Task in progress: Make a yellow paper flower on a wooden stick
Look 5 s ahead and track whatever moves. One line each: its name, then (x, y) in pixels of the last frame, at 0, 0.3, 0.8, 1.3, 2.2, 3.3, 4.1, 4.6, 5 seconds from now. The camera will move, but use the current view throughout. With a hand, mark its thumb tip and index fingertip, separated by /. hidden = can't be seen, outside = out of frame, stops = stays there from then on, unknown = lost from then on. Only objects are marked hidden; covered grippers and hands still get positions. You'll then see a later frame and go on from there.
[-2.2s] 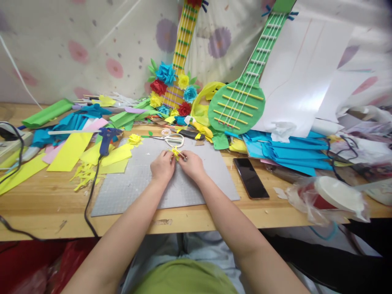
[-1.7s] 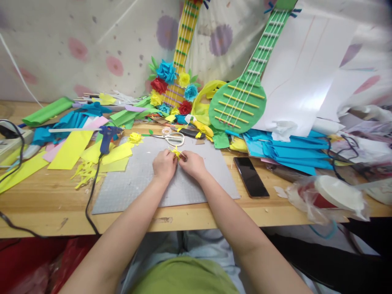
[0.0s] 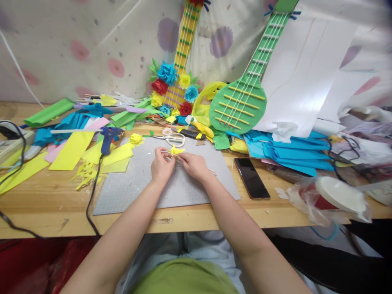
left hand: (174, 158)/(166, 150) (175, 161)/(173, 151) (176, 160)/(176, 154) (175, 160)/(175, 150) stops

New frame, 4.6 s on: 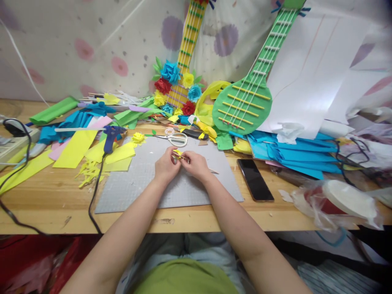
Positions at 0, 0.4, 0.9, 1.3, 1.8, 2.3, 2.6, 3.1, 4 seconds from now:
left hand: (178, 161)/(177, 149) (178, 161)/(177, 150) (175, 158)/(170, 146) (173, 156)/(168, 147) (172, 157)/(175, 153) (173, 157)/(174, 154) (173, 157)/(175, 154) (173, 160)/(177, 155) (174, 159)/(176, 159)

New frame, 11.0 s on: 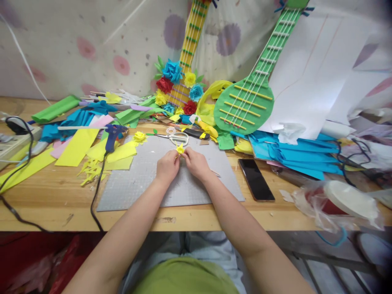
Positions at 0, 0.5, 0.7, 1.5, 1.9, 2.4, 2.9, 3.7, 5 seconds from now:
small yellow crepe paper piece: (180, 149) (179, 150) (179, 150) (179, 150) (180, 151) (179, 150) (175, 148) (176, 156) (178, 150)
left hand: (179, 156)/(178, 157) (177, 158)/(178, 160) (177, 158)/(178, 160) (178, 157)/(177, 158) (178, 157)/(177, 156) (177, 157)/(175, 158) (170, 153)/(169, 154) (162, 153)/(162, 147) (174, 157)/(173, 158)

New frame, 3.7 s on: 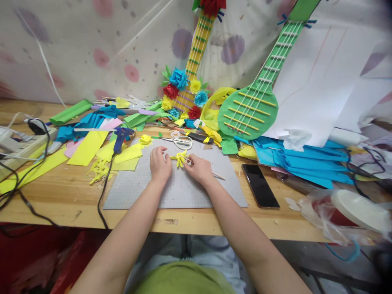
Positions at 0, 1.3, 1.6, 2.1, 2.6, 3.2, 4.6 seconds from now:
small yellow crepe paper piece: (180, 158) (182, 153) (181, 154) (182, 154) (182, 151) (182, 151) (183, 160)
left hand: (167, 156)/(167, 150) (178, 160)/(177, 161) (179, 159)/(175, 159) (179, 161)/(179, 154) (181, 160)/(181, 156) (177, 160)/(180, 156) (179, 163)/(180, 153)

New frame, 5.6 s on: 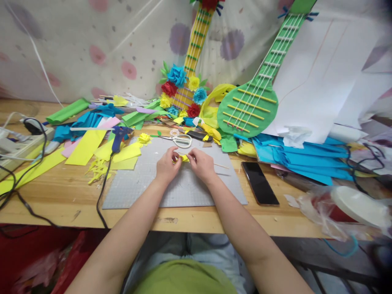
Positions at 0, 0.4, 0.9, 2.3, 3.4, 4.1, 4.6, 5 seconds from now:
left hand: (180, 158)/(178, 149) (178, 157)/(181, 154) (179, 159)/(181, 159) (185, 159)/(185, 159) (180, 157)/(181, 155) (180, 157)/(181, 156) (183, 157)/(178, 151) (181, 158)/(179, 151)

